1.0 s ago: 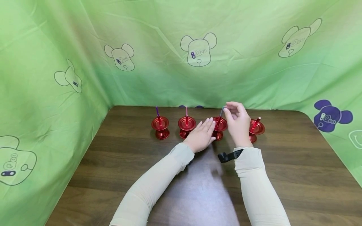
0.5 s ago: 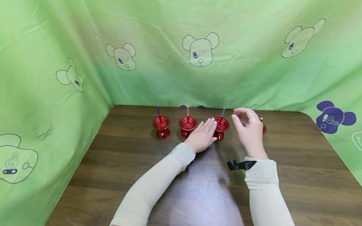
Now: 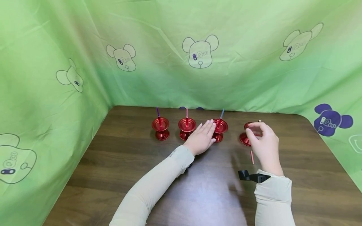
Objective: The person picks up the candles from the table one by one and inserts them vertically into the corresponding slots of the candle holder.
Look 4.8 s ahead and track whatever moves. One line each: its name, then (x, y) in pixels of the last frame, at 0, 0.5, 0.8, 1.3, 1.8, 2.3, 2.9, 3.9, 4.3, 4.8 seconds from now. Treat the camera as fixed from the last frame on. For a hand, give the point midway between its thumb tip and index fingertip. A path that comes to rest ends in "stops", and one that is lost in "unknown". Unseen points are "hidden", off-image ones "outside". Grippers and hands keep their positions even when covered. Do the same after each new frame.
thin pink candle: (252, 157) (252, 157) (252, 157) (252, 157) (253, 158) (256, 159) (257, 160) (263, 146) (263, 141) (266, 136)
left hand: (224, 131) (230, 132) (243, 137) (256, 137) (258, 139) (257, 139) unknown
right hand: (257, 127) (266, 135) (265, 139) (263, 149) (261, 153) (263, 154) (264, 154) (273, 138) (273, 136) (274, 133)

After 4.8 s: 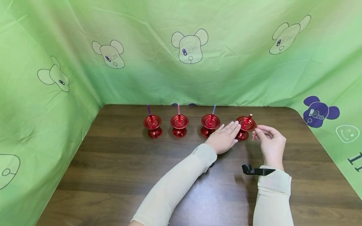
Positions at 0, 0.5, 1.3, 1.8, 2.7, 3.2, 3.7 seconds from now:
thin pink candle: (257, 131) (257, 126) (259, 116) (254, 113) (252, 112) (251, 112) hidden
right hand: (265, 128) (266, 124) (272, 110) (270, 106) (265, 105) (264, 106) unknown

